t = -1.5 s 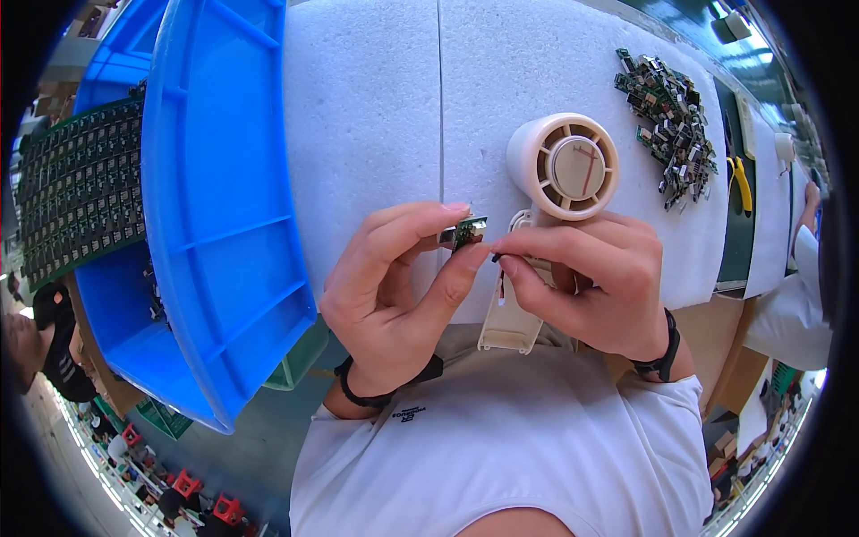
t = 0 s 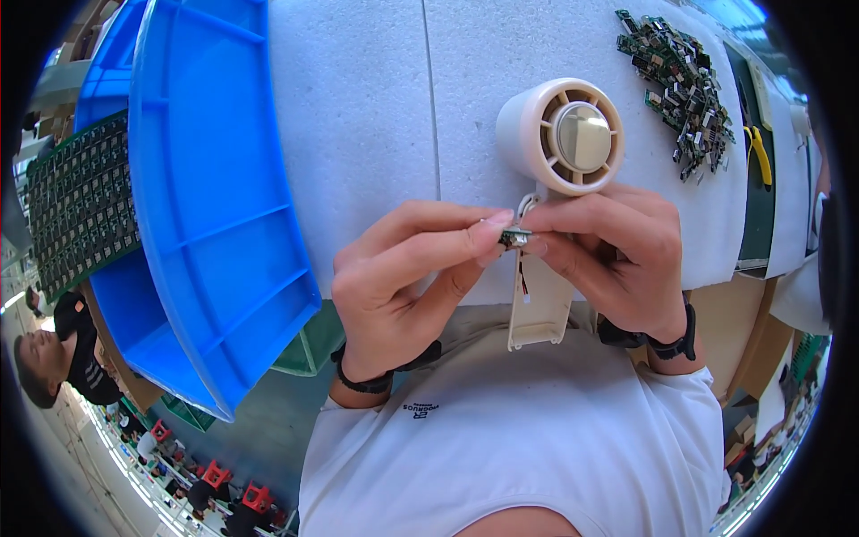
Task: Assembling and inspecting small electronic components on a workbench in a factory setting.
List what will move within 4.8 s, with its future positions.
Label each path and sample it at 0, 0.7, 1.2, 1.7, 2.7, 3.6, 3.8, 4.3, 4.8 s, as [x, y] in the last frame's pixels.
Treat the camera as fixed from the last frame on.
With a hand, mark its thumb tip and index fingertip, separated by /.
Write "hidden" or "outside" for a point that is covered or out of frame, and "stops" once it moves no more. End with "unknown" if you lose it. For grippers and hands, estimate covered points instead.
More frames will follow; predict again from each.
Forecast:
cream handheld fan with open handle: [558, 154] [552, 143] [552, 143] [552, 143] [552, 143] outside outside stops
small green circuit board: [514, 238] [507, 221] [510, 226] [528, 244] [521, 239] outside outside stops
left hand: [481, 250]/[500, 222] [486, 234]/[494, 198] [483, 229]/[494, 203] [488, 242]/[509, 221] [499, 254]/[513, 238] [504, 234]/[503, 215] [501, 236]/[506, 218] [502, 244]/[517, 230] [548, 277]/[526, 224]
right hand: [533, 248]/[531, 222] [555, 241]/[542, 223] [546, 228]/[548, 211] [558, 231]/[578, 221] [566, 245]/[607, 228] outside outside [701, 105]/[692, 79] [599, 279]/[578, 262]

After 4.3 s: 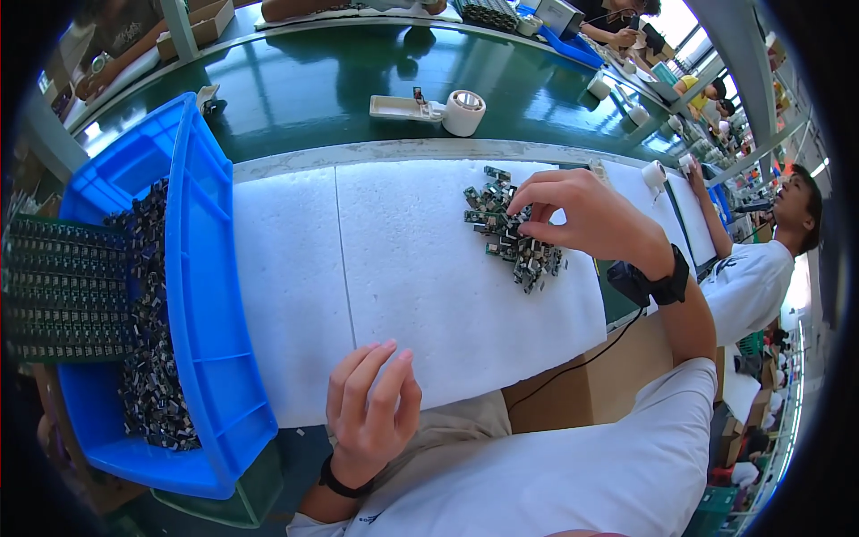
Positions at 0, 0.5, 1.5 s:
small green circuit board: hidden [422, 374] [382, 327]
left hand: [398, 370]/[404, 356] [433, 382]/[407, 349] [393, 332]/[375, 321]
right hand: [528, 230]/[519, 214] [464, 369]/[442, 361] unknown

